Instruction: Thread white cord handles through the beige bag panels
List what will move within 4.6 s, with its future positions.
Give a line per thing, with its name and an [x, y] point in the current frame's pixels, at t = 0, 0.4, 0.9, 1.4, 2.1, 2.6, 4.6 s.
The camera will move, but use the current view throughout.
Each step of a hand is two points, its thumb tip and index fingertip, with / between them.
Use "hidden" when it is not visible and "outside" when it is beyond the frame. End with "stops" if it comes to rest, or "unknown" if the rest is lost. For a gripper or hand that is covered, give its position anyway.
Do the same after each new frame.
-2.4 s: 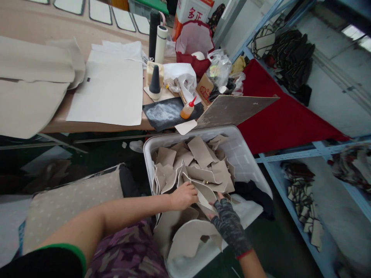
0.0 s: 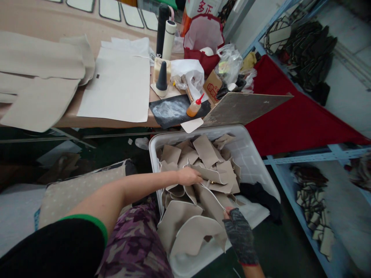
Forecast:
beige bag panel with white cord edging: [211, 203] [211, 203] [211, 203] [212, 203] [215, 207] [212, 205] [222, 217]
left hand: [198, 183]/[198, 184] [198, 184]/[198, 185] [201, 185]/[199, 186] [209, 191]/[207, 190] [216, 201]/[217, 201] [209, 198]/[211, 196] [216, 202]/[216, 203]

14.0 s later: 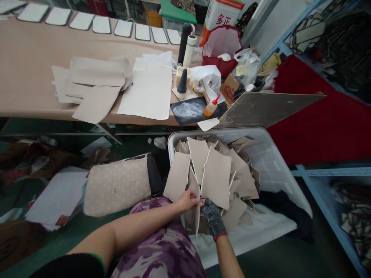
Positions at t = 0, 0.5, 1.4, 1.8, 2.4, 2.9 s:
beige bag panel with white cord edging: [194, 212] [190, 210] [190, 185] [191, 194] [193, 198] [190, 198]
left hand: [201, 201]/[196, 199] [195, 199]/[194, 199] [189, 204]/[189, 207] [188, 201]/[188, 203] [196, 171]/[199, 174] [193, 173]/[191, 176]
right hand: [197, 202]/[200, 204] [196, 201]/[196, 203] [202, 194]/[207, 188] [203, 190]/[200, 181] [203, 192]/[200, 188] [194, 193]/[196, 192]

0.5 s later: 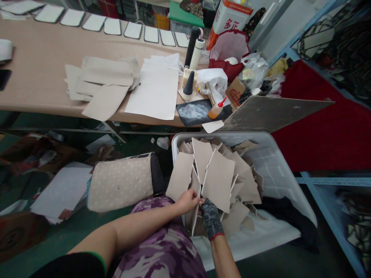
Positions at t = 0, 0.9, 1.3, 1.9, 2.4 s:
beige bag panel with white cord edging: [193, 210] [194, 185] [195, 194] [197, 198] [193, 198]
left hand: [198, 199]/[197, 199] [193, 204]/[192, 207] [191, 200]/[191, 203] [200, 172]/[203, 174] [197, 173]/[195, 176]
right hand: [199, 201]/[199, 203] [206, 195]/[210, 189] [206, 190]/[204, 182] [206, 193]/[203, 189] [197, 193]/[199, 192]

